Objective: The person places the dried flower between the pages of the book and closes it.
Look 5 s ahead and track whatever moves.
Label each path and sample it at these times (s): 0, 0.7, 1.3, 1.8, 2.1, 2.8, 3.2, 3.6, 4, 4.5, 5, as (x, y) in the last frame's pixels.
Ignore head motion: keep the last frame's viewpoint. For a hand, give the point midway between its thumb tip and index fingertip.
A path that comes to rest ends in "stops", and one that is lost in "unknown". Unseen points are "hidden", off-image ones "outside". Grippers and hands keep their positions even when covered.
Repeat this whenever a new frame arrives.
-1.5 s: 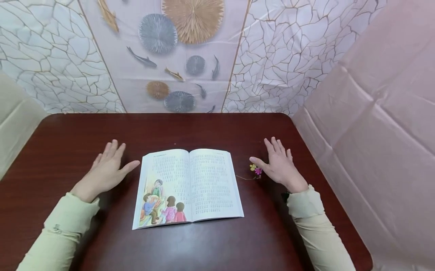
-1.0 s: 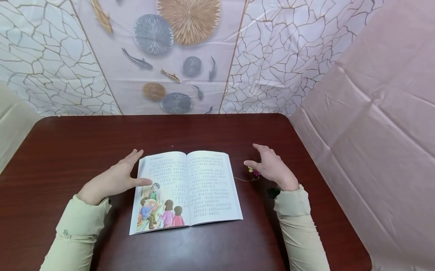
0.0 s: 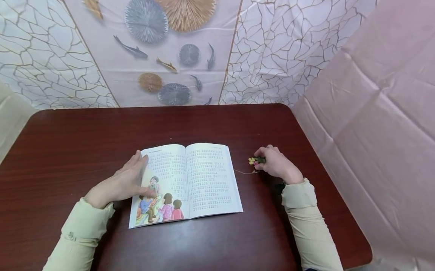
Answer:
thin dried flower stem: (246, 173) (246, 173) (246, 173) (246, 173) (246, 173) (247, 175) (246, 178) (248, 171) (250, 170) (252, 169) (252, 166)
right hand: (259, 162) (251, 174) (252, 176) (261, 172) (259, 173) (259, 173) (259, 174) (261, 172) (263, 168) stops

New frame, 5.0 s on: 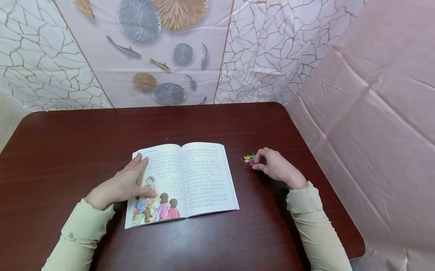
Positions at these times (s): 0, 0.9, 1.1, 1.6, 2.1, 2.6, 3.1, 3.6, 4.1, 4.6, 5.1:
thin dried flower stem: (247, 163) (233, 164) (229, 164) (217, 165) (212, 167) (208, 169) (206, 170) stops
right hand: (258, 165) (244, 167) (240, 167) (230, 168) (224, 169) (221, 172) (219, 173) stops

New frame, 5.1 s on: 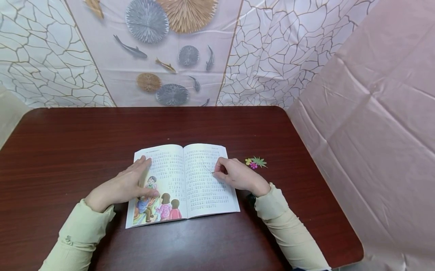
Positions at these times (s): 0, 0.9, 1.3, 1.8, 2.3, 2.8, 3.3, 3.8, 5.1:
right hand: (220, 173) (219, 173) (220, 171) (219, 172) (220, 171) (219, 172) (219, 171) (219, 171) (247, 161)

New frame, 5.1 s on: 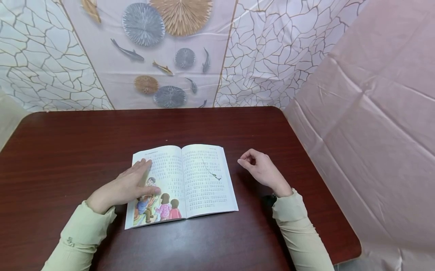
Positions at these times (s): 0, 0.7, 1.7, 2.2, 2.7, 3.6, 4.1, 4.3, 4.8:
right hand: (244, 161) (253, 160) (252, 161) (254, 160) (256, 159) (257, 165) stops

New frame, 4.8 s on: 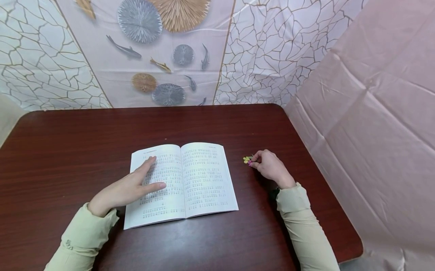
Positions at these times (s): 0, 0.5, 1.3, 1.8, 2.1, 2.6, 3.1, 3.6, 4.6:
pink dried flower: (251, 163) (251, 164) (251, 164) (248, 165) (241, 164) (230, 164) (224, 164) (220, 164) (210, 168)
right hand: (255, 163) (256, 164) (256, 164) (252, 164) (247, 164) (237, 164) (230, 165) (227, 165) (216, 169)

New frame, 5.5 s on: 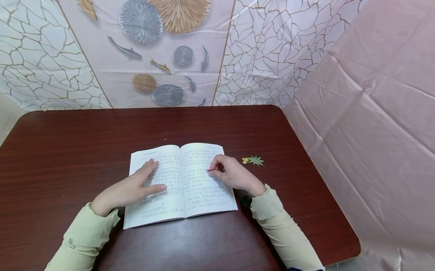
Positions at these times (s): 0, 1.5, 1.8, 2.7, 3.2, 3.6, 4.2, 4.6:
right hand: (215, 172) (216, 175) (216, 175) (225, 167) (228, 166) (228, 166) (230, 165) (232, 165)

